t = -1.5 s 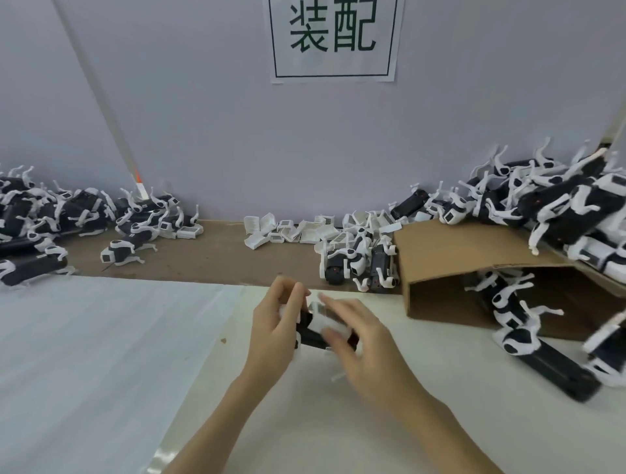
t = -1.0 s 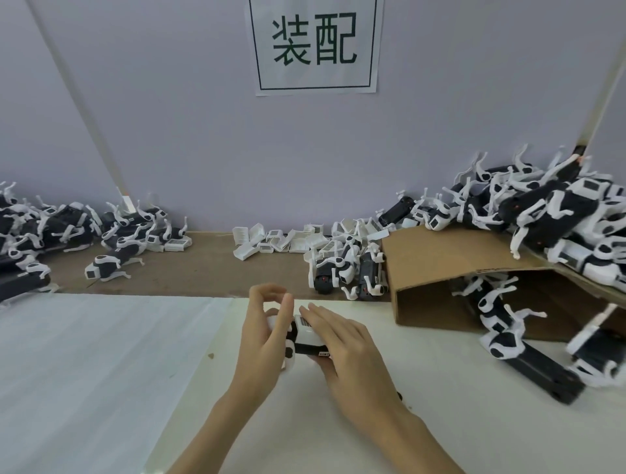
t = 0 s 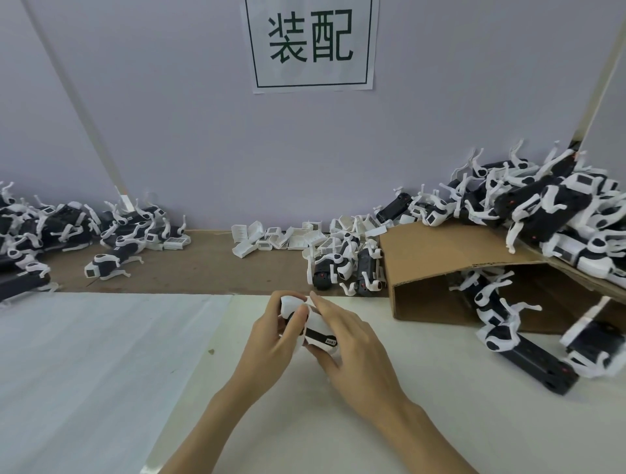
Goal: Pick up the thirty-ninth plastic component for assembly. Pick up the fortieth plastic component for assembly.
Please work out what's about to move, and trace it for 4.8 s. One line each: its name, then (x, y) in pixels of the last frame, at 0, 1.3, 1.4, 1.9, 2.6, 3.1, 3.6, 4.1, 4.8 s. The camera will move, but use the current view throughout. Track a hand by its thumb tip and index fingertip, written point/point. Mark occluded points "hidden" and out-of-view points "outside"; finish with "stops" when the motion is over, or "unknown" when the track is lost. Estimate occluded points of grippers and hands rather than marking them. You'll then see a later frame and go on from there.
black and white robot dog body: (309, 326) (331, 331) (328, 322) (332, 322) (306, 320) (588, 72) hidden hidden hidden
white plastic cover with barcode: (318, 322) (336, 325) (337, 320) (325, 317) (309, 312) hidden hidden hidden hidden
left hand: (304, 305)/(308, 305) (324, 326)/(323, 309) (329, 322)/(321, 310) (325, 305)/(324, 311) (289, 298)/(302, 304) (270, 296)/(287, 313) (170, 269)/(138, 248) (176, 236)/(153, 214) (232, 274)/(246, 257)
right hand: (306, 345)/(312, 294) (347, 311)/(338, 339) (327, 327)/(327, 321) (329, 336)/(327, 308) (321, 336)/(318, 316) (397, 202)/(364, 218) (231, 254)/(216, 261) (214, 246)/(199, 254) (271, 235)/(258, 236)

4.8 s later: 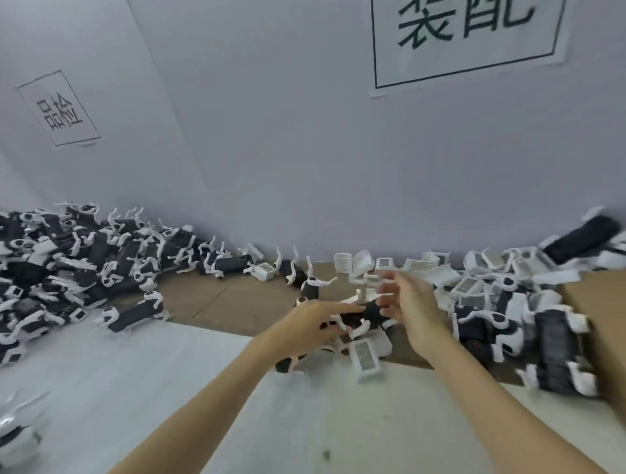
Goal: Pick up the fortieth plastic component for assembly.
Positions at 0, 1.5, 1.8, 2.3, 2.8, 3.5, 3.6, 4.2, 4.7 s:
black and white robot dog body: (360, 317) outside outside (527, 452) (536, 461) outside (529, 473) (483, 453) (367, 404)
left hand: (344, 328)/(362, 306) outside/(562, 438) outside/(495, 437) (512, 454)/(461, 389) (474, 418)/(464, 362) (495, 417)/(495, 418) (457, 392)/(468, 396) (424, 391)/(441, 380) (290, 372)/(332, 405)
right hand: (394, 278)/(378, 279) (585, 435)/(541, 454) outside/(537, 446) (588, 444)/(531, 433) (624, 442)/(535, 461) outside/(486, 464) outside/(513, 438) outside/(518, 421) outside/(463, 415)

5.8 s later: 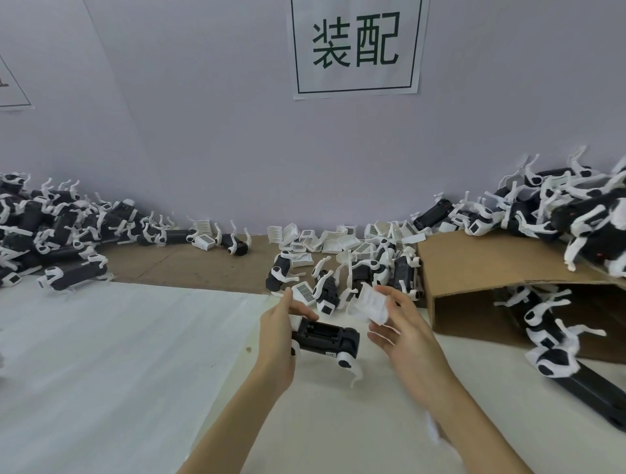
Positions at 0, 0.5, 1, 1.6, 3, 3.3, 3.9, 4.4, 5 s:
black and white robot dog body: (325, 338) (331, 341) (330, 343) (336, 334) (351, 327) (355, 330) (355, 317) (350, 326) (343, 324)
white plastic cover with barcode: (372, 304) (386, 299) (328, 331) (339, 323) (361, 318) (364, 324) (362, 319) (359, 322) (353, 318)
left hand: (289, 291)/(310, 318) (297, 291)/(318, 321) (299, 286)/(322, 312) (328, 294)/(326, 297) (344, 329)/(351, 299) (336, 330)/(361, 306) (354, 321)/(342, 288) (360, 323)/(344, 292) (345, 310)/(342, 314)
right hand: (382, 301)/(373, 290) (380, 302)/(377, 300) (323, 354)/(323, 311) (336, 348)/(334, 303) (351, 334)/(351, 298) (364, 323)/(351, 304) (362, 323)/(369, 295) (372, 311)/(362, 306) (355, 320)/(347, 308)

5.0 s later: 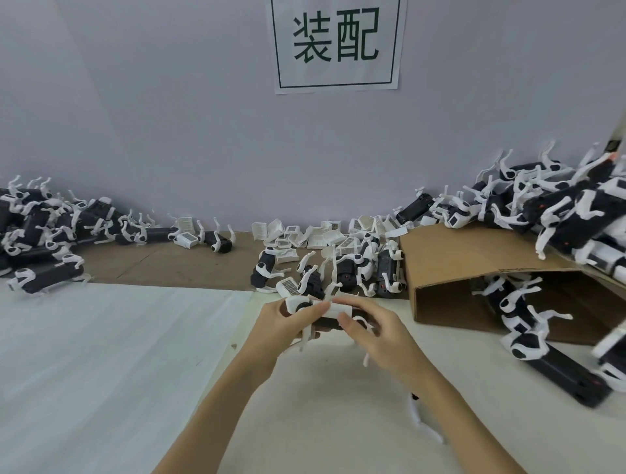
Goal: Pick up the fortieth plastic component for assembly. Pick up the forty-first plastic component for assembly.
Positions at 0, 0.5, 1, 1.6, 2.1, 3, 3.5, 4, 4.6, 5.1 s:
black and white robot dog body: (328, 317) (326, 324) (516, 128) hidden hidden hidden hidden hidden hidden hidden
black and white robot dog body: (264, 270) (264, 270) (264, 270) (264, 270) (260, 266) (360, 309) (352, 297) (357, 308) (346, 303) (346, 308)
left hand: (329, 303)/(326, 307) (321, 293)/(319, 312) (261, 280)/(284, 301) (281, 300)/(275, 277) (255, 278)/(254, 274) (341, 299)/(340, 315) (339, 313)/(331, 289) (324, 296)/(334, 290) (322, 298)/(337, 297) (308, 284)/(342, 288)
right hand: (339, 312)/(331, 301) (339, 318)/(331, 316) (505, 178)/(432, 199) (385, 299)/(360, 300) (387, 300)/(362, 300) (382, 292)/(361, 305) (388, 292)/(368, 289) (374, 304)/(368, 293) (390, 285)/(355, 288) (350, 329)/(356, 303)

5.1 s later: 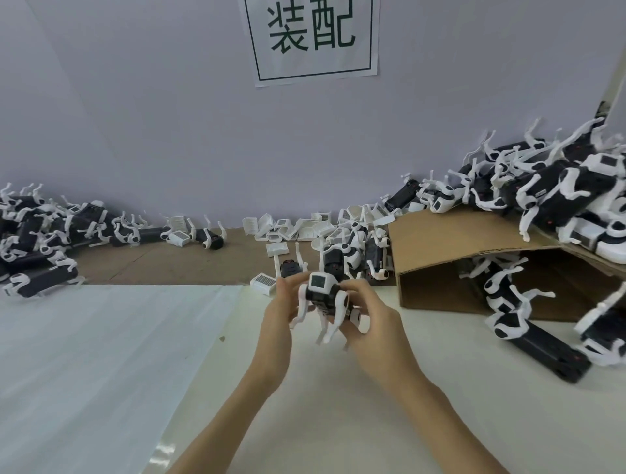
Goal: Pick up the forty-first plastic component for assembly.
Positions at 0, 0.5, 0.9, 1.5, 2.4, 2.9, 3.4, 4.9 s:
black and white robot dog body: (325, 296) (334, 305) (315, 308) (295, 298) (263, 293) (273, 295) (296, 303) (320, 318)
white plastic cover with barcode: (331, 292) (331, 292) (331, 292) (331, 292) (331, 292) (335, 305) (367, 301) (333, 308)
left hand: (284, 274)/(321, 276) (317, 291)/(325, 274) (305, 295)/(305, 280) (229, 260)/(285, 279) (244, 276)/(251, 289) (250, 277)/(261, 288) (274, 283)/(292, 291) (311, 287)/(315, 304)
right hand: (330, 316)/(335, 291) (338, 321)/(336, 288) (323, 339)/(334, 290) (306, 325)/(317, 287) (355, 311)/(326, 281) (339, 304)/(335, 303) (371, 281)/(351, 294) (318, 333)/(324, 289)

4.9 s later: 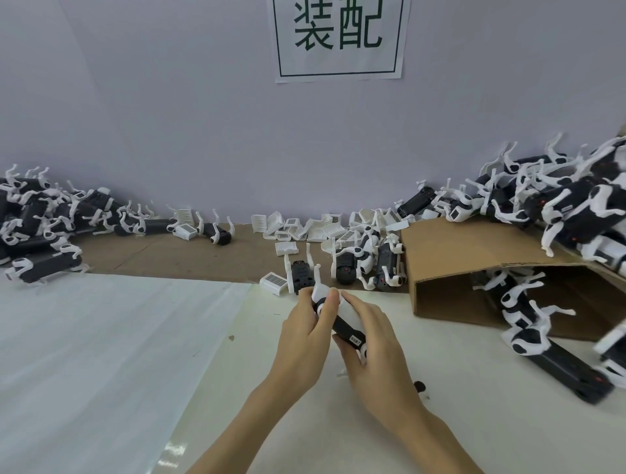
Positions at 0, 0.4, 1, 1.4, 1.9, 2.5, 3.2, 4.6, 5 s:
left hand: (333, 291)/(333, 308) (330, 289)/(334, 306) (335, 290)/(332, 306) (337, 290)/(329, 308) (334, 288)/(327, 311) (334, 290)/(330, 308) (327, 288)/(327, 305) (325, 283)/(323, 299) (335, 286)/(327, 314)
right hand: (334, 339)/(342, 294) (337, 337)/(342, 292) (341, 334)/(346, 290) (342, 334)/(347, 292) (338, 335)/(343, 294) (361, 317)/(351, 300) (350, 319)/(346, 303) (336, 340)/(347, 303) (355, 335)/(347, 300)

